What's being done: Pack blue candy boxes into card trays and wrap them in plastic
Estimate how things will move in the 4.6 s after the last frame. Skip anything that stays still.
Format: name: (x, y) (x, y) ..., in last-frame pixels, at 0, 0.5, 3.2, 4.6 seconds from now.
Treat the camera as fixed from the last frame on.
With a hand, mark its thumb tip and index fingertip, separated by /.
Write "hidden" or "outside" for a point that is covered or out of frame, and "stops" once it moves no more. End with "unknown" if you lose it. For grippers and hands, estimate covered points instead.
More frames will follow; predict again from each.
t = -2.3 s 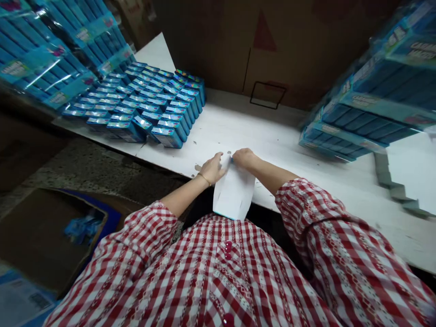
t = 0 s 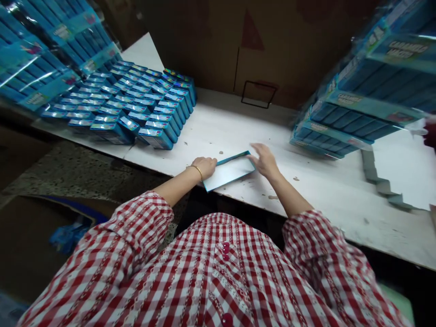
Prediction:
bunch of four blue candy boxes: (159, 131) (159, 131) (228, 146) (230, 142)
left hand: (216, 166)/(214, 164) (217, 167)/(216, 162) (213, 138)/(214, 129) (145, 136)/(134, 121)
right hand: (250, 156)/(250, 150) (235, 162)/(235, 148) unknown

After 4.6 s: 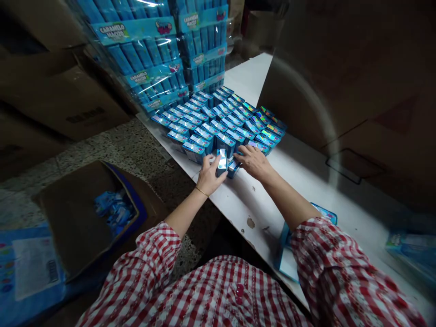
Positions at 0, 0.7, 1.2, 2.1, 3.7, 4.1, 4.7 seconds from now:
blue and white card tray: (292, 253) (292, 253) (292, 253) (300, 253) (315, 269) (313, 268) (310, 262)
bunch of four blue candy boxes: (319, 218) (319, 218) (319, 218) (319, 218) (328, 247) (329, 249) (323, 247)
pair of blue candy boxes: (227, 163) (235, 176) (250, 221) (304, 271) (308, 284) (307, 282) (303, 275)
clear plastic bag: hidden hidden hidden hidden hidden outside (381, 321)
left hand: (224, 173)/(221, 154) (238, 194)/(223, 161) (251, 238)/(242, 198) (277, 261)/(283, 249) (330, 269)/(319, 245) (329, 269)/(318, 245) (320, 260)/(309, 228)
right hand: (240, 164)/(235, 156) (232, 181)/(239, 158) (247, 240)/(250, 207) (288, 277)/(294, 247) unknown

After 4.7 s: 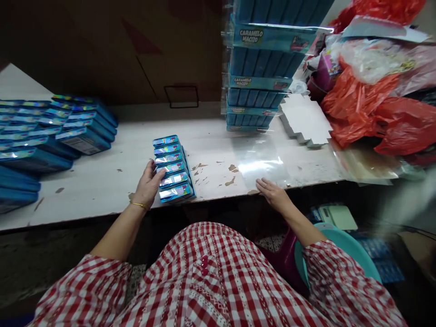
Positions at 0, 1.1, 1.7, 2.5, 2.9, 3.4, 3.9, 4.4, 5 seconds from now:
blue and white card tray: (181, 174) (166, 176) stops
bunch of four blue candy boxes: (170, 159) (164, 166) stops
pair of blue candy boxes: (175, 186) (173, 202) stops
clear plastic bag: (260, 163) (180, 155) (155, 135) (159, 123) (153, 100) (166, 132) (168, 143) (163, 141) (161, 135)
left hand: (166, 168)/(158, 156) (172, 175)/(171, 170) (126, 145)/(125, 142) (128, 124)/(151, 125) (139, 122)/(148, 125) (158, 153)/(163, 160) (160, 166)/(156, 159) (152, 158)/(154, 154) (150, 152)/(153, 155)
right hand: (262, 192)/(254, 186) (175, 172)/(189, 175) (192, 142)/(194, 148) (176, 119)/(179, 123) (177, 120)/(176, 124) (185, 147)/(181, 152) (187, 157)/(185, 155) (184, 151)/(184, 154) (184, 146)/(183, 152)

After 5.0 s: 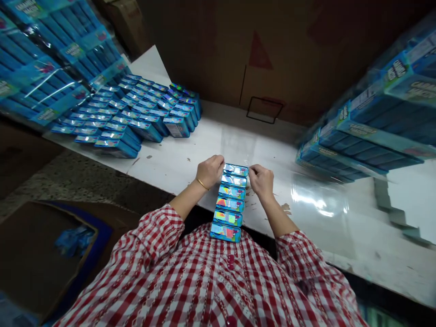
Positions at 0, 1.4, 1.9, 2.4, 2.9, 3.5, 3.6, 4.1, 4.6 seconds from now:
blue and white card tray: (230, 204) (230, 204) (230, 204) (230, 204) (228, 204) (216, 185) (216, 184) (214, 185) (218, 181)
bunch of four blue candy boxes: (232, 188) (232, 188) (232, 188) (232, 188) (230, 189) (220, 173) (219, 172) (218, 172) (222, 166)
pair of blue candy boxes: (227, 226) (227, 226) (227, 226) (227, 226) (225, 224) (205, 196) (205, 195) (204, 197) (207, 193)
clear plastic bag: (237, 152) (238, 163) (237, 163) (232, 172) (229, 199) (215, 184) (214, 183) (213, 182) (217, 177)
left hand: (222, 164)/(223, 166) (218, 178)/(217, 183) (219, 175)/(217, 174) (213, 200)/(209, 205) (204, 227)/(202, 234) (194, 196)/(193, 195) (195, 197)/(193, 196) (190, 199)/(189, 199) (196, 201)/(196, 202)
right hand: (252, 171)/(247, 173) (248, 189)/(246, 192) (247, 191)/(245, 195) (247, 202)/(245, 207) (241, 233)/(242, 241) (203, 232)/(199, 224) (202, 226)/(198, 216) (210, 225)/(204, 220) (235, 144)/(238, 146)

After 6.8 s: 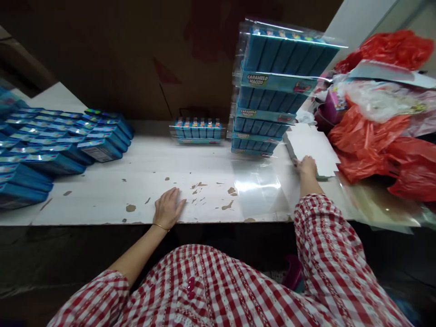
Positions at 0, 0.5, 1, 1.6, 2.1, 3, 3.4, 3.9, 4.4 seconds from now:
blue and white card tray: (312, 148) (313, 148) (335, 144) (182, 182) (142, 194) (140, 199) (137, 193) (130, 194) (119, 190)
flat card tray blank: (313, 150) (314, 150) (341, 139) (206, 178) stops
left hand: (184, 201)/(180, 189) (184, 200)/(182, 191) (185, 200)/(183, 192) (157, 209)/(155, 191) (118, 232)/(122, 220) (132, 225)/(128, 231) (138, 215)/(137, 219) (141, 216)/(144, 215) (134, 214)/(140, 212)
right hand: (296, 160)/(304, 159) (302, 159)/(304, 162) (355, 215)/(369, 199) (175, 205)/(183, 210) (159, 238)/(150, 216) (162, 228)/(158, 225) (154, 206)/(160, 208) (155, 230)/(137, 220) (147, 207)/(134, 193)

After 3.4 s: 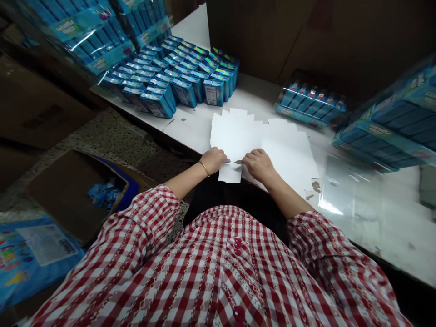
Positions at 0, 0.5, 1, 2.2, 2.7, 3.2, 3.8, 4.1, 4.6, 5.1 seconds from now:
blue and white card tray: (235, 143) (231, 140) (229, 134) (231, 135) (229, 139) (228, 156) (232, 171) (230, 173) stops
left hand: (229, 161)/(225, 163) (232, 163)/(231, 164) (231, 159)/(233, 160) (230, 166)/(231, 163) (227, 146)/(228, 142) (218, 139)/(217, 133) (227, 147)/(227, 151) (229, 147)/(229, 146) (230, 151)/(226, 143) unknown
right hand: (245, 161)/(245, 165) (238, 180)/(231, 165) (243, 159)/(241, 142) (239, 164)/(240, 147) (237, 162)/(236, 147) (219, 185)/(217, 185) (248, 146)/(248, 143) (244, 147)/(237, 146) (243, 147)/(241, 138) (240, 149)/(240, 138)

